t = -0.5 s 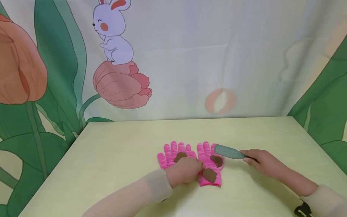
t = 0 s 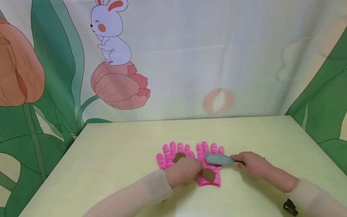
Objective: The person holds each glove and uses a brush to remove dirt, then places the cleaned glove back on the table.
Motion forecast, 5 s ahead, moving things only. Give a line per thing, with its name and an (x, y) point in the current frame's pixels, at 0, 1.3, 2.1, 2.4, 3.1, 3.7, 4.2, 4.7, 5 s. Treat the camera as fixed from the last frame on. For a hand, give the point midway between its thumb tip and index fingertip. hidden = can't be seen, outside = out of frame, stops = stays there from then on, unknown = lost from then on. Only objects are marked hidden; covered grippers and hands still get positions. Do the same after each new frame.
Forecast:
gray-green cleaning brush: (224, 160) (230, 146) (232, 159) (237, 158) (233, 151) (253, 143) (220, 163) (222, 172) (224, 167)
brown clay dirt piece: (216, 165) (217, 159) hidden hidden (231, 158) (238, 148) stops
left hand: (190, 168) (191, 169) (190, 169) (190, 169) (194, 166) (194, 163) (190, 174) stops
right hand: (221, 156) (227, 146) (230, 155) (235, 153) (231, 149) (248, 143) (219, 158) (221, 165) (222, 161)

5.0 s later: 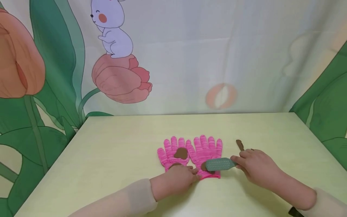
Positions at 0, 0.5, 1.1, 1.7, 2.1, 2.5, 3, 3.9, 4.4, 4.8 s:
gray-green cleaning brush: (225, 164) (225, 166) (216, 166) (234, 167) (222, 154) (223, 169) (234, 167) (219, 164) (247, 161) (248, 153)
pink knit glove: (207, 156) (207, 156) (207, 156) (210, 158) (208, 158) (212, 159) (214, 159) (206, 156) stops
brown clay dirt piece: (207, 168) (207, 168) (210, 173) (213, 169) (212, 168) (216, 175) (221, 174) (213, 158) (228, 160) (245, 164)
right hand: (223, 158) (224, 160) (215, 158) (232, 161) (221, 152) (221, 163) (231, 161) (218, 159) (245, 156) (245, 151)

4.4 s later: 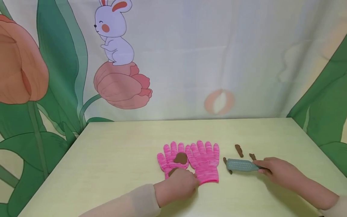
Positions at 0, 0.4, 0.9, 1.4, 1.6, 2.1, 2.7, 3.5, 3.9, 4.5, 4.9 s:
gray-green cleaning brush: (247, 166) (247, 158) (261, 165) (243, 157) (228, 156) (197, 155) (184, 157) (185, 155) (194, 148) (194, 152) (187, 155)
brown clay dirt piece: (227, 165) (244, 168) (251, 172) (254, 171) stops
left hand: (187, 178) (189, 178) (190, 178) (185, 167) (168, 164) (160, 164) stops
right hand: (244, 161) (244, 156) (256, 161) (240, 154) (226, 152) (199, 150) (185, 150) (187, 147) (193, 144) (194, 146) (188, 148)

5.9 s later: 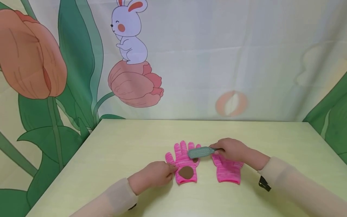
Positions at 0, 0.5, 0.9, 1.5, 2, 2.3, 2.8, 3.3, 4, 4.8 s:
gray-green cleaning brush: (205, 151) (200, 147) (211, 147) (208, 149) (225, 133) (210, 146) (229, 138) (235, 164) (211, 173) (216, 170)
brown clay dirt piece: (194, 159) (194, 156) (197, 154) (201, 156) (203, 147) (201, 147) (211, 145) (214, 144) stops
left hand: (171, 164) (172, 164) (171, 165) (171, 164) (172, 165) (171, 165) (170, 163) (166, 176) (173, 177) (171, 178)
right hand: (204, 146) (200, 142) (209, 142) (205, 145) (220, 133) (210, 141) (227, 137) (231, 161) (210, 166) (215, 164)

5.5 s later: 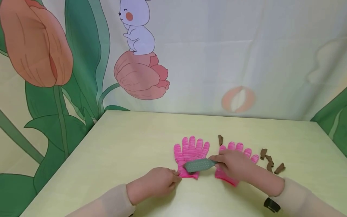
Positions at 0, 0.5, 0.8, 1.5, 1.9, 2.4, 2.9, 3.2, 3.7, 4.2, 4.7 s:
gray-green cleaning brush: (203, 164) (202, 165) (212, 165) (210, 163) (218, 153) (217, 150) (223, 145) (223, 145) (230, 139) (219, 143) (230, 136)
brown clay dirt piece: (221, 140) (221, 140) (221, 140) (221, 140) (221, 140) (221, 140) (221, 140) (221, 140) (219, 137) (217, 135) (218, 131)
brown clay dirt piece: (189, 169) (189, 170) (195, 168) (198, 160) (208, 157) (210, 157) (213, 154) (209, 152) (211, 149) (212, 153) (212, 138)
right hand: (204, 157) (201, 158) (211, 158) (209, 156) (216, 148) (215, 145) (221, 141) (222, 141) (226, 137) (219, 140) (227, 135)

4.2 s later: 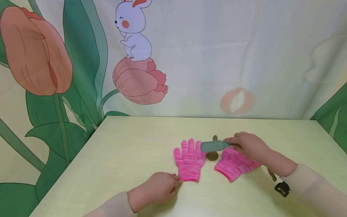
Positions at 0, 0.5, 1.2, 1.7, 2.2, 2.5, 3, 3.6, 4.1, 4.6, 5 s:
gray-green cleaning brush: (219, 145) (230, 138) (222, 134) (223, 132) (224, 142) (228, 131) (233, 135) (232, 135) (232, 140) (227, 148) (224, 143)
pink knit glove: (190, 160) (190, 161) (190, 161) (192, 159) (192, 154) (187, 150) (185, 146) (191, 157) stops
brown clay dirt piece: (215, 138) (217, 134) (222, 136) stops
brown clay dirt piece: (212, 156) (212, 141) (208, 137) stops
left hand: (175, 177) (175, 177) (174, 177) (187, 173) (188, 159) (179, 142) (174, 134) (178, 160) (183, 164) unknown
right hand: (218, 142) (226, 137) (220, 133) (223, 133) (224, 140) (227, 133) (231, 135) (232, 137) (230, 140) (226, 147) (223, 143)

